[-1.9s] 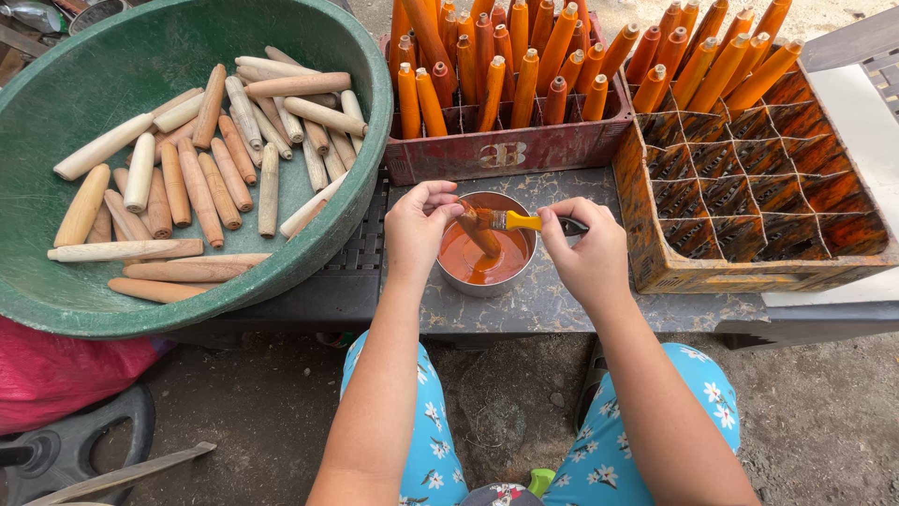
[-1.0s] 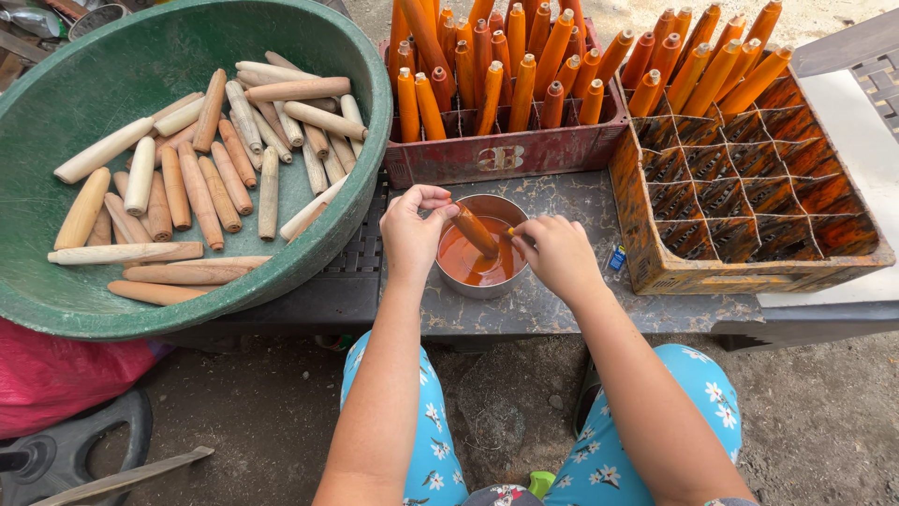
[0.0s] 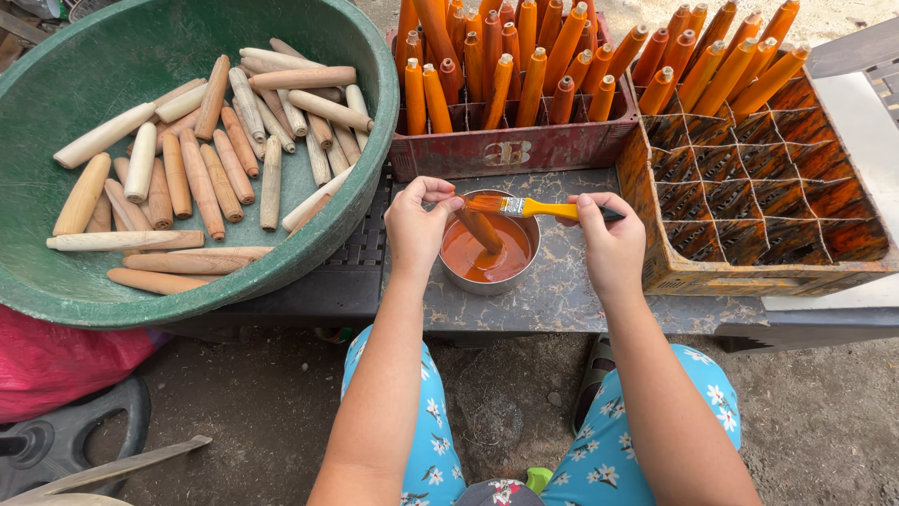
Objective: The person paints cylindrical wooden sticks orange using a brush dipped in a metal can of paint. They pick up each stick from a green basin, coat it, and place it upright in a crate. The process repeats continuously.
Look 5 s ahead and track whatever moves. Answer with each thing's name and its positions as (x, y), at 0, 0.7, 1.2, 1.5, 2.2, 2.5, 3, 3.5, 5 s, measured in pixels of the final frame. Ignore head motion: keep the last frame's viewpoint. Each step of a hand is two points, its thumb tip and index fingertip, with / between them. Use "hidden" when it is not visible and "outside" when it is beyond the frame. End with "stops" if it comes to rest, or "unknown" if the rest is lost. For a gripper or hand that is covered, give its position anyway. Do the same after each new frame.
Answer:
yellow-handled paintbrush: (538, 208) (539, 218) (536, 231) (535, 227) (524, 231) (531, 217) (533, 219) (545, 218) (517, 228)
cylindrical wooden stick: (478, 225) (475, 222) (473, 220) (468, 222) (468, 219) (468, 220) (462, 219) (454, 221) (449, 219)
left hand: (459, 200)/(448, 189) (455, 199)/(444, 188) (440, 201)/(426, 180) (432, 201)/(425, 178) (440, 195)/(427, 173) (440, 197)/(426, 176) (423, 198)/(416, 172) (400, 201)/(397, 178) (404, 194)/(394, 206)
right hand: (584, 201)/(573, 203) (568, 210)/(567, 214) (554, 218)/(558, 223) (548, 224)/(553, 225) (537, 222)/(543, 224) (560, 205)/(557, 210) (550, 213)/(556, 215) (561, 212)/(565, 212) (534, 223)/(536, 224)

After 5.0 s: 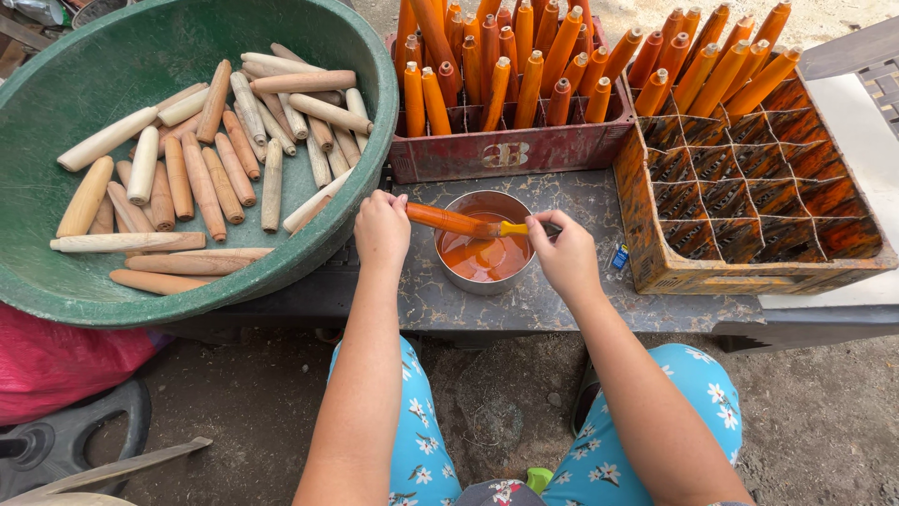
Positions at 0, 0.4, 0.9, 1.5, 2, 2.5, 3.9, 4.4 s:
yellow-handled paintbrush: (514, 228) (520, 224) (529, 221) (531, 233) (537, 241) (539, 243) (528, 210) (505, 208)
cylindrical wooden stick: (447, 219) (448, 218) (449, 221) (470, 196) (491, 176) outside (806, 36) (806, 36)
left hand: (403, 195)/(393, 207) (406, 193)/(393, 207) (408, 197)/(399, 201) (474, 160)/(462, 158) (491, 119)/(479, 119) outside (327, 48)/(334, 32) (203, 215)/(189, 209)
right hand: (531, 223)/(533, 225) (536, 220)/(539, 220) (548, 215)/(550, 218) (542, 225)/(545, 225) (545, 236)/(548, 237) (536, 242)/(540, 246) (539, 208)/(542, 207) (517, 212)/(522, 206)

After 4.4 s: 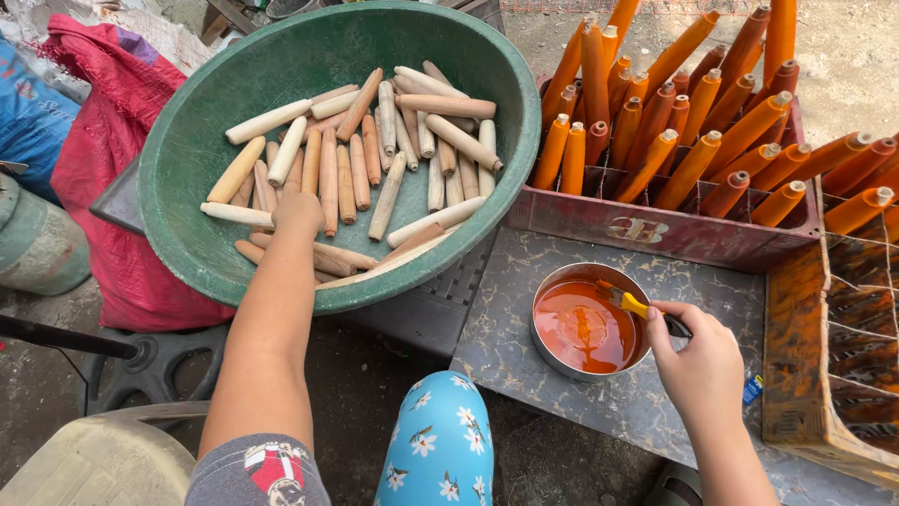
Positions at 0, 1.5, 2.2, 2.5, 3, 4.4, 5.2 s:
yellow-handled paintbrush: (635, 305) (573, 346) (668, 335) (659, 334) (670, 325) (698, 332) (677, 337)
cylindrical wooden stick: (329, 183) (541, 289) (575, 310) (569, 310) (575, 314) (593, 313) (593, 311)
left hand: (323, 216)/(313, 207) (514, 259)/(506, 245) (543, 281)/(537, 271) (541, 284)/(537, 274) (547, 290)/(547, 280) (593, 284)/(593, 274) (595, 280)/(594, 272)
right hand: (649, 316)/(656, 308) (583, 366)/(585, 353) (701, 338)/(704, 336) (702, 334)/(693, 328) (733, 336)/(707, 328) (761, 335)/(740, 331) (728, 337)/(713, 337)

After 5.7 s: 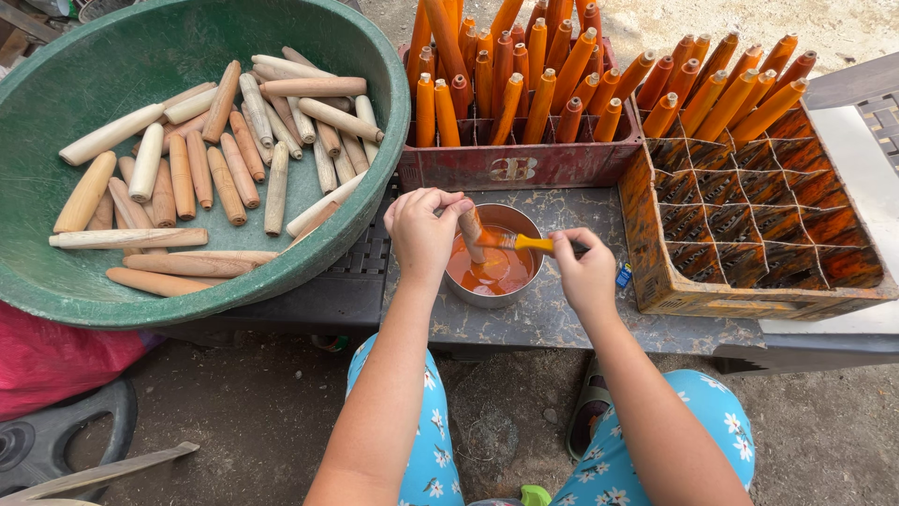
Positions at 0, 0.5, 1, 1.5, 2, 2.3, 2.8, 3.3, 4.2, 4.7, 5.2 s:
yellow-handled paintbrush: (531, 243) (523, 246) (541, 224) (550, 218) (523, 255) (526, 233) (538, 230) (517, 247) (542, 252) (547, 233) (540, 249)
left hand: (470, 203)/(461, 204) (461, 200)/(458, 197) (463, 196)/(457, 199) (466, 200)/(460, 198) (454, 196)/(448, 199) (464, 194)/(456, 197) (465, 190)/(456, 193) (468, 198)/(455, 196) (476, 195)/(460, 201) (461, 193)/(453, 192) (435, 204)/(434, 202)
right hand: (557, 235)/(550, 238) (531, 249)/(536, 247) (585, 223)/(570, 225) (595, 215)/(584, 216) (540, 246)/(543, 250) (556, 224)/(549, 227) (563, 220)/(556, 223) (524, 255)/(528, 248) (559, 240)/(563, 245) (591, 226)/(576, 230) (557, 238)/(560, 243)

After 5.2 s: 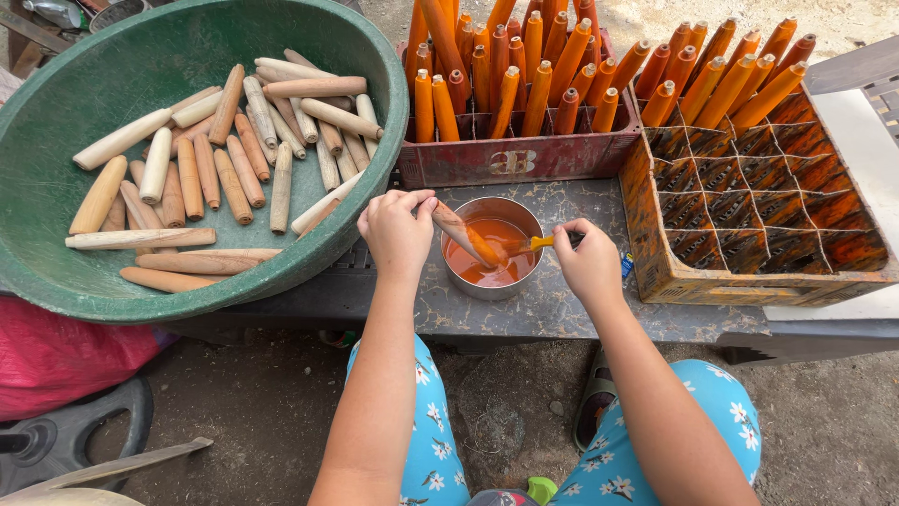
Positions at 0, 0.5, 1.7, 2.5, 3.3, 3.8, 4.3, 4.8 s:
yellow-handled paintbrush: (539, 242) (542, 237) (539, 216) (542, 222) (535, 223) (523, 233) (523, 233) (547, 207)
left hand: (434, 199)/(432, 197) (440, 197)/(436, 198) (463, 196)/(458, 195) (462, 200)/(460, 196) (464, 201)/(457, 200) (467, 196)/(453, 200) (475, 188)/(457, 195) (473, 185)/(457, 193)
right hand: (556, 231)/(560, 236) (565, 227)/(564, 231) (584, 209)/(571, 213) (581, 210)/(573, 212) (573, 213)/(563, 218) (548, 225)/(544, 227) (529, 232)/(534, 230) (595, 205)/(580, 208)

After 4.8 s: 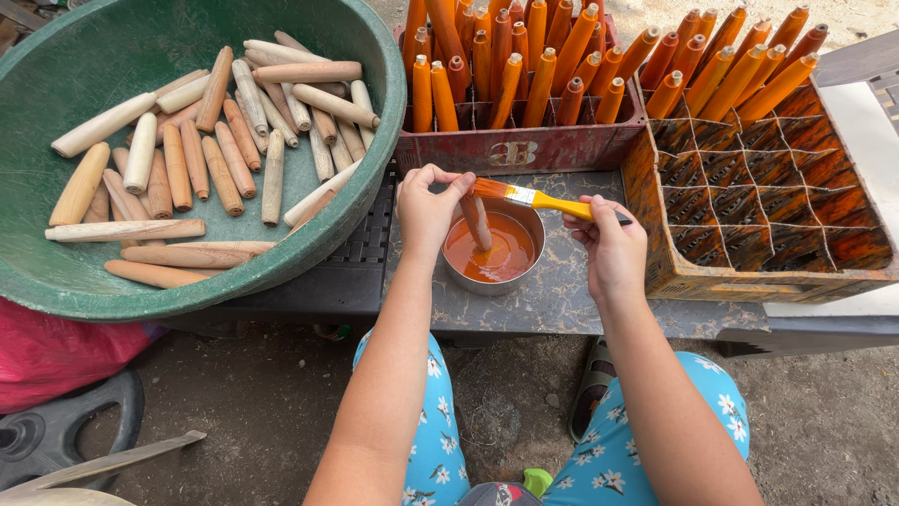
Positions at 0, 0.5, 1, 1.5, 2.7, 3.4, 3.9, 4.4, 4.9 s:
yellow-handled paintbrush: (549, 201) (550, 202) (531, 235) (527, 223) (519, 228) (530, 235) (554, 202) (546, 217) (535, 236)
left hand: (473, 178)/(456, 186) (474, 179)/(456, 186) (470, 182)/(454, 188) (460, 177)/(442, 189) (454, 174)/(435, 191) (458, 183)/(441, 191) (473, 191)/(467, 184) (471, 190)/(461, 188) (436, 191)/(440, 174)
right hand: (599, 199)/(583, 201) (596, 197)/(584, 198) (548, 221)/(551, 228) (558, 215)/(552, 219) (542, 218)/(542, 223) (548, 223)/(551, 229) (606, 198)/(594, 200) (580, 206)/(572, 212) (551, 221)/(553, 227)

